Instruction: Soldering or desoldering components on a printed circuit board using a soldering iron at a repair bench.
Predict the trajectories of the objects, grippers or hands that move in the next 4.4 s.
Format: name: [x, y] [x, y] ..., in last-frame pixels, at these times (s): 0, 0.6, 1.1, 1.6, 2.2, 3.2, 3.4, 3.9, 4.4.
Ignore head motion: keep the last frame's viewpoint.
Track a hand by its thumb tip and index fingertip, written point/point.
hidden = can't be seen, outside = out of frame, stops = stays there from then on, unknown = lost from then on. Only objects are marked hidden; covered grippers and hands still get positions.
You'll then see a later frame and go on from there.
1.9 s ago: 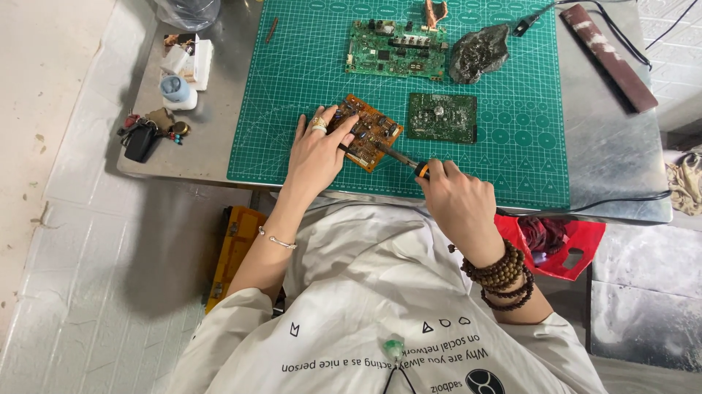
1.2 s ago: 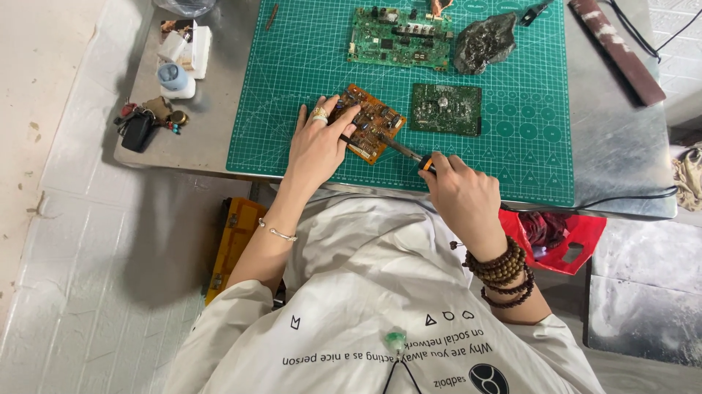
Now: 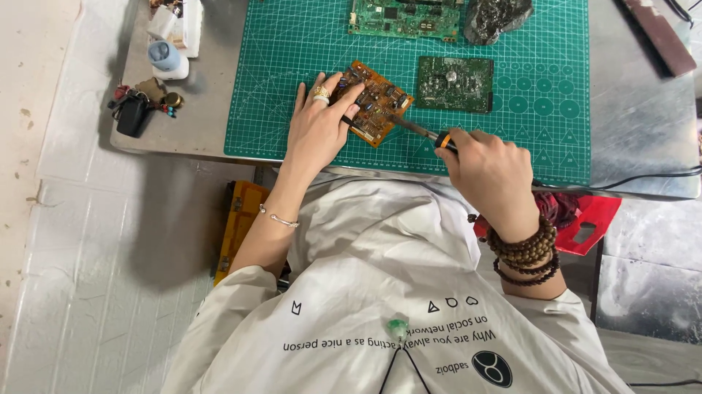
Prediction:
soldering iron with black and orange handle: [443, 139] [443, 126] [443, 123] [442, 129] [442, 132] [464, 128] [458, 132] stops
black tweezers: [347, 119] [347, 120] [349, 120] [348, 119] [347, 118] [364, 99] [375, 108] [383, 119] [389, 101]
left hand: [356, 106]/[363, 87] [347, 111]/[362, 86] [356, 108]/[366, 88] [355, 107]/[365, 88] [356, 106]/[364, 87] [353, 96]/[373, 76] [374, 108]/[377, 99] [379, 115]/[379, 110] [381, 114]/[381, 109]
right hand: [446, 154]/[455, 138] [442, 135]/[464, 137] [452, 137]/[455, 123] [448, 139]/[452, 124] [441, 142]/[447, 129] [459, 137]/[470, 135] [453, 143]/[463, 131] [454, 149]/[462, 133] [451, 149]/[461, 134]

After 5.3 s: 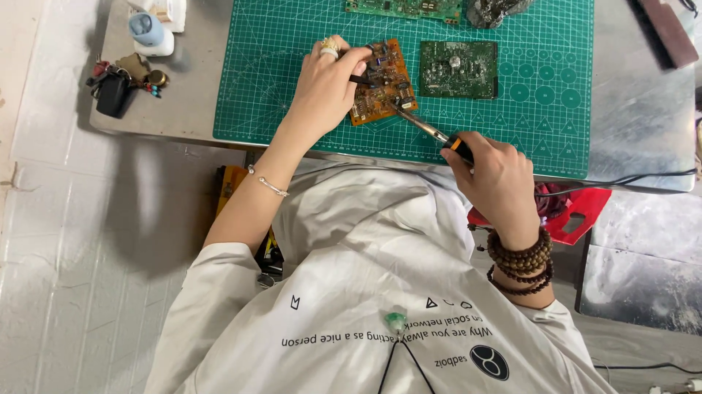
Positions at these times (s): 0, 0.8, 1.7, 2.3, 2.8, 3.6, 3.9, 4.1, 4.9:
black tweezers: [359, 79] [350, 74] [350, 76] [348, 79] [348, 71] [347, 67] [347, 66] stops
left hand: [348, 77]/[365, 54] [350, 61]/[363, 49] [353, 60]/[364, 48] [357, 60]/[366, 47] [350, 62]/[367, 48] [355, 61]/[365, 46] stops
right hand: [446, 152]/[461, 148] [444, 155]/[455, 138] [440, 153]/[452, 134] stops

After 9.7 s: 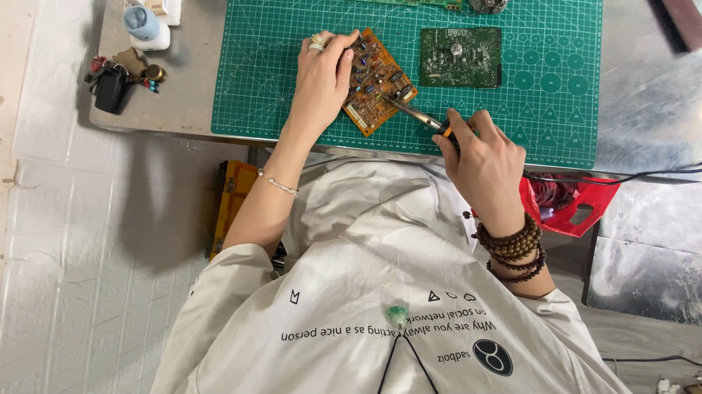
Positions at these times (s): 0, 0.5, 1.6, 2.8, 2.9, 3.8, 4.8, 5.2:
soldering iron with black and orange handle: [445, 129] [442, 129] [443, 118] [448, 123] [447, 120] stops

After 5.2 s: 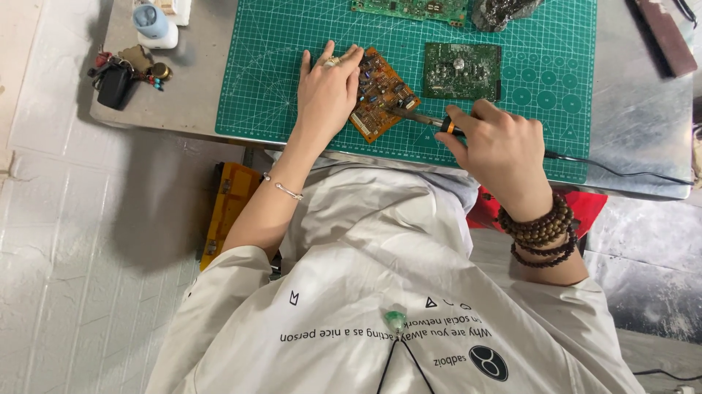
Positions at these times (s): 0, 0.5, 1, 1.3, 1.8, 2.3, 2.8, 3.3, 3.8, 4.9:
soldering iron with black and orange handle: [449, 125] [447, 128] [447, 130] [448, 129] [450, 125] [452, 122] [453, 123] [441, 130] [455, 132] [477, 116]
black tweezers: hidden hidden hidden hidden hidden hidden hidden hidden [358, 56] [390, 94]
left hand: [356, 69]/[361, 50] [356, 68]/[361, 50] [357, 67]/[361, 50] [357, 68]/[361, 50] [357, 68]/[360, 50] [357, 69]/[361, 50] [357, 69]/[361, 49] [356, 68]/[361, 49] [349, 64]/[358, 57] [387, 109]/[379, 99]
right hand: [437, 132]/[453, 114] [435, 132]/[454, 114] [433, 134]/[454, 116] [433, 132]/[455, 115] [436, 129]/[454, 111] [438, 130]/[456, 110] [439, 130]/[456, 112] [427, 135]/[444, 118] [439, 137]/[455, 121] [465, 112]/[471, 113]

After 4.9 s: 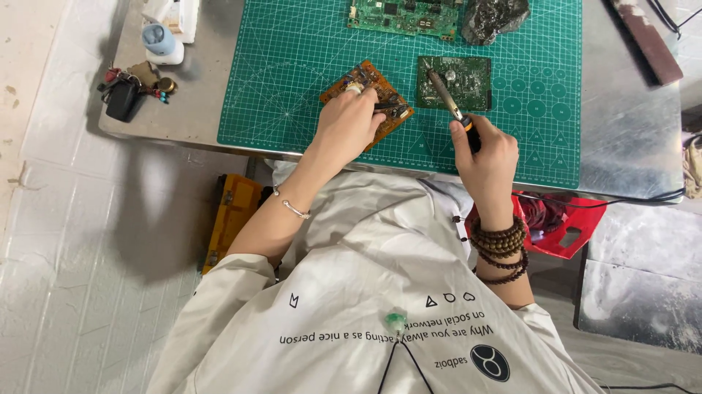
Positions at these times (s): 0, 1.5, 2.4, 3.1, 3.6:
soldering iron with black and orange handle: [466, 125] [450, 126] [446, 113] stops
black tweezers: [384, 106] [340, 80] [342, 90] stops
left hand: [381, 120]/[373, 111] [351, 93]/[353, 84] [348, 181]/[339, 177] [356, 169]/[348, 168] [353, 178]/[352, 186]
right hand: [454, 121]/[461, 122] [436, 131]/[453, 125] [440, 121]/[458, 103] [439, 123]/[456, 108] [445, 119]/[462, 102]

